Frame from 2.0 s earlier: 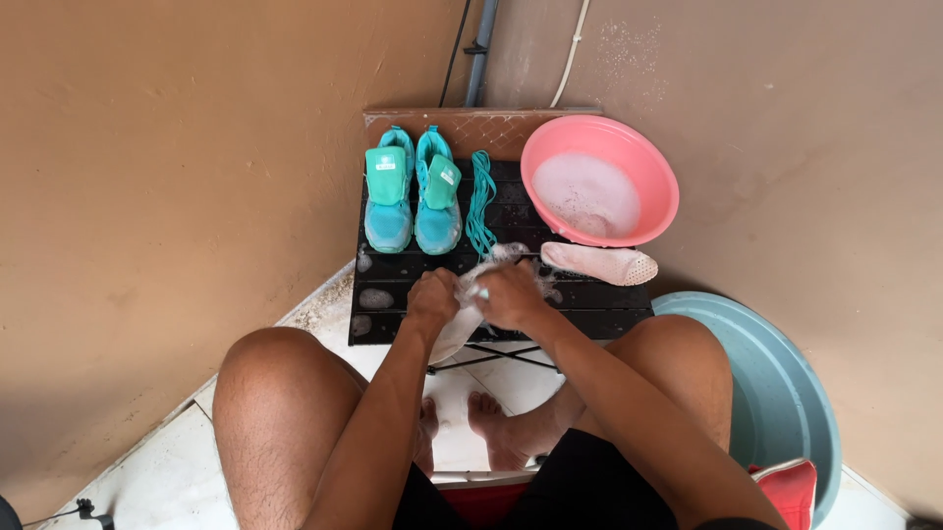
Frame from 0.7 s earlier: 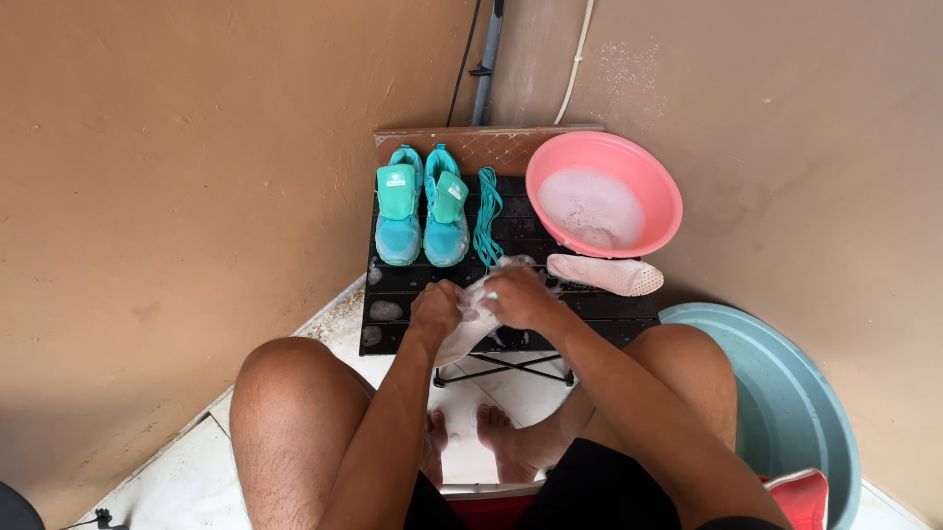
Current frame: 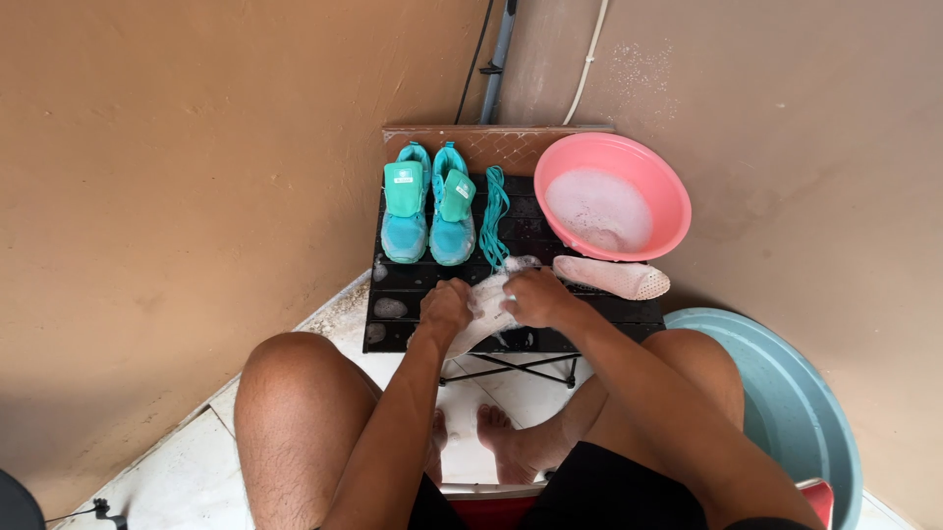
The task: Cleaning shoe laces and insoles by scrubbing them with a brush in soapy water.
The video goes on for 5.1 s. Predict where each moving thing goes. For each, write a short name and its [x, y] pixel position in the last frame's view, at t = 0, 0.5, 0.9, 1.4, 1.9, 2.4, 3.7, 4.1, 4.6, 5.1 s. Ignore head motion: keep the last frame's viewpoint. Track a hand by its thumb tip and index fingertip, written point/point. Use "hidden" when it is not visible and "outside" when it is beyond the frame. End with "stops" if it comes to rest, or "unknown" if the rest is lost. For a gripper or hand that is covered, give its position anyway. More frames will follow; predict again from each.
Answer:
mint green scrub brush: [511, 297] [511, 288] [502, 303] [496, 307] [499, 306] [500, 302] hidden [511, 338] [508, 271] [473, 312]
left hand: [469, 306]/[459, 289] [471, 306]/[457, 289] [472, 298]/[455, 290] [470, 297]/[452, 292] [468, 301]/[451, 294] [463, 298]/[447, 296] [461, 294]/[448, 294] [460, 305]/[461, 299] [424, 320]/[421, 331] [447, 325]/[441, 313]
right hand: [500, 300]/[503, 293] [498, 293]/[506, 289] [484, 308]/[488, 312] [478, 315]/[482, 313] [482, 312]/[486, 312] [486, 310]/[495, 306] [492, 287]/[500, 287] [487, 336]/[500, 340] [494, 276]/[506, 275] [458, 322]/[461, 327]

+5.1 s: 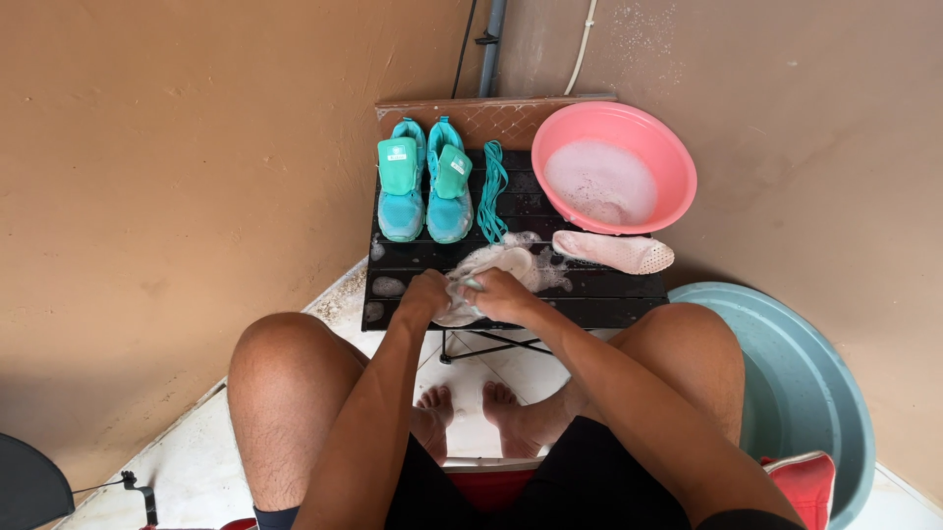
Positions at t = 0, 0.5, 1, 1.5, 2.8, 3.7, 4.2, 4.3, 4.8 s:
white shoe insole: [486, 280] [489, 288] [491, 283] [510, 279] [505, 283] [501, 284] [516, 282] [504, 287] [498, 289]
mint green scrub brush: [474, 286] [506, 266] [517, 264] [481, 277] [499, 286] [527, 256] [492, 296] [505, 284] [518, 276]
left hand: [452, 301]/[447, 289] [462, 293]/[450, 276] [451, 268]/[446, 269] [435, 266]/[441, 275] [440, 266]/[442, 278] [457, 271]/[448, 271] [452, 270]/[448, 279] [451, 269]/[447, 276] [451, 277]/[443, 279]
right hand: [459, 295]/[464, 301] [492, 262]/[500, 259] [505, 262]/[516, 264] [466, 280]/[473, 278] [485, 285]/[489, 291] [517, 256]/[525, 258] [477, 294]/[480, 300] [498, 280]/[494, 285] [510, 273]/[510, 278]

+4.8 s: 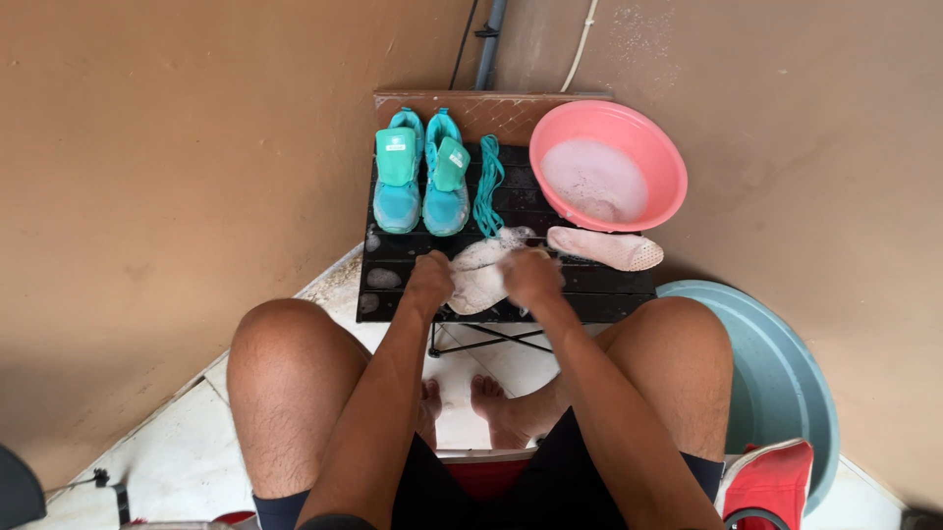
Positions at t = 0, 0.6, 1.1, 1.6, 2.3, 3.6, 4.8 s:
mint green scrub brush: [510, 269] [508, 254] [473, 286] [546, 250] [586, 190] stops
small teal plastic bowl: hidden hidden hidden hidden [673, 303] [673, 371] [691, 272]
left hand: [439, 270]/[432, 272] [441, 268]/[432, 271] [438, 270]/[434, 274] [506, 290]/[502, 245] [534, 274]/[519, 252] [628, 312]/[624, 303] [593, 277]/[605, 258]
right hand: [502, 266]/[502, 271] [498, 248]/[507, 252] [464, 283]/[459, 289] [526, 226]/[537, 233] [605, 166]/[603, 171] [683, 380]/[710, 376] [704, 287]/[704, 277]

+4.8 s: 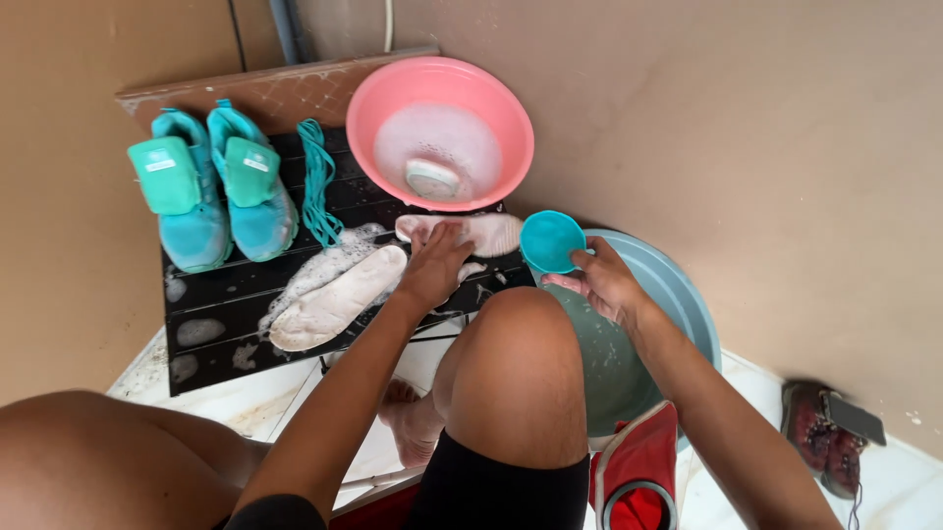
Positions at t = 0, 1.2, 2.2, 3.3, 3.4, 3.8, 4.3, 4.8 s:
white shoe insole: [460, 234] [363, 268] [350, 290] [354, 276] [358, 273] [355, 284] [344, 268] [344, 268]
small teal plastic bowl: [553, 241] [402, 236] [387, 213] [376, 200] [367, 203] [334, 219] [396, 206] [589, 328]
left hand: [465, 263]/[474, 240] [359, 297]/[342, 255] [383, 264]/[360, 234] [369, 231]/[371, 240] [373, 235]/[371, 246] [362, 237]/[361, 236] [425, 266]/[425, 249] [506, 286]/[515, 265]
right hand: [569, 254]/[571, 240] [424, 236]/[423, 212] [414, 212]/[424, 192] [396, 197]/[415, 182] [385, 199]/[406, 183] [349, 222]/[369, 193] [413, 191]/[432, 159] [580, 325]/[602, 317]

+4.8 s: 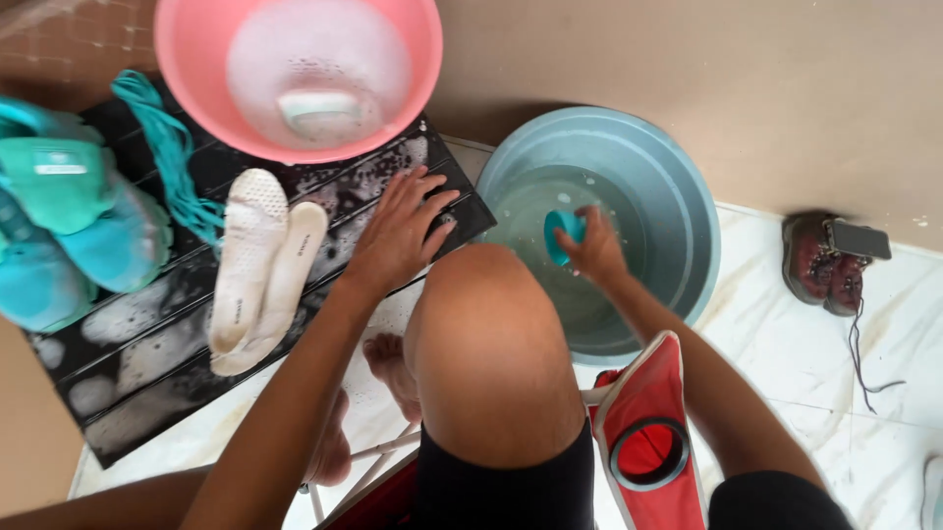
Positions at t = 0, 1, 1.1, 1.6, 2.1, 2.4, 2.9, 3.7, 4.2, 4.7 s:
white shoe insole: [283, 291] [283, 291] [283, 291] [290, 271] [298, 282] [291, 285] [291, 285] [285, 267] [287, 281] [265, 282]
white shoe insole: [248, 262] [248, 262] [248, 262] [259, 258] [270, 270] [261, 266] [203, 229] [205, 327] [242, 289] [239, 288]
small teal plastic bowl: [564, 236] [552, 126] [522, 113] [290, 225] [272, 229] [274, 179] [277, 188] [268, 202] [260, 206] [258, 205]
left hand: [453, 223]/[457, 193] [398, 235]/[406, 216] [358, 244]/[355, 227] [279, 290]/[246, 287] [264, 278]/[250, 267] [276, 266]/[216, 243] [200, 228]/[209, 237] [271, 267]/[239, 256] [284, 249]/[216, 216] [300, 259]/[237, 224]
right hand: [554, 233]/[577, 216] [576, 141]/[571, 123] [547, 131]/[541, 112] [306, 224]/[283, 201] [290, 220]/[279, 197] [300, 180]/[289, 156] [303, 189]/[296, 156] [283, 194]/[279, 154] [276, 200]/[273, 154] [267, 207]/[270, 159]

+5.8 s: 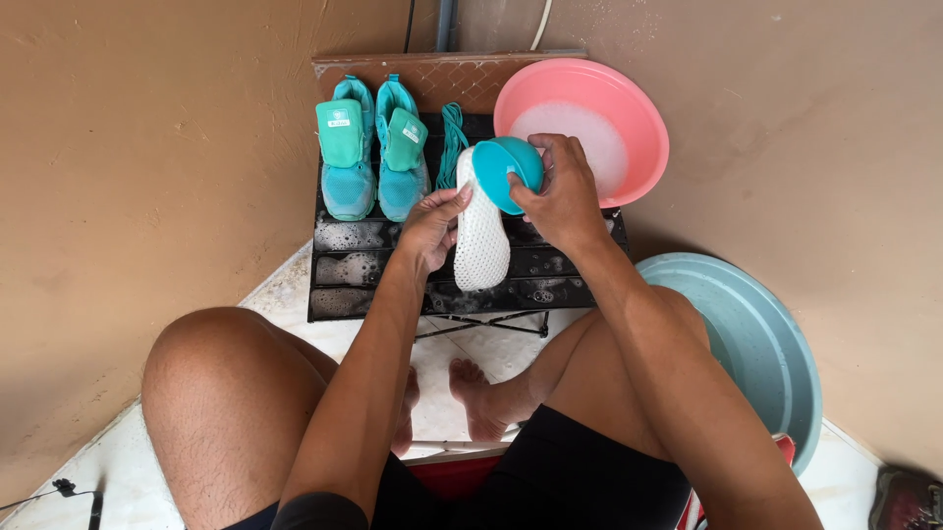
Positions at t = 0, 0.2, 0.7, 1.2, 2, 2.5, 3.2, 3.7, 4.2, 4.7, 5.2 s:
white shoe insole: hidden hidden hidden hidden hidden hidden hidden [480, 208] [471, 208] [460, 225] [485, 194]
white shoe insole: [480, 221] [477, 224] [479, 223] [468, 219] [526, 262] [532, 257] [507, 266] [476, 213] [468, 213] [459, 228] [480, 198]
small teal plastic bowl: [507, 172] [516, 167] [518, 171] [561, 174] [646, 361] [684, 359] hidden hidden hidden hidden hidden
left hand: [471, 187]/[467, 192] [462, 180]/[455, 186] [464, 177]/[462, 177] [483, 183]/[473, 172] [592, 282]/[594, 264] [590, 287]/[614, 251] [484, 289]/[491, 244] [451, 199]/[469, 203] [463, 203]/[466, 201] [460, 218]/[452, 215] [474, 206]/[466, 196]
right hand: [515, 177]/[535, 140] [521, 170]/[542, 135] [516, 173]/[542, 151] [576, 152]/[588, 162] [663, 361]/[662, 370] [633, 357]/[625, 362] [502, 273]/[501, 242] [493, 210]/[506, 197] [485, 208]/[497, 208] [458, 234]/[466, 235] [494, 225]/[504, 216]

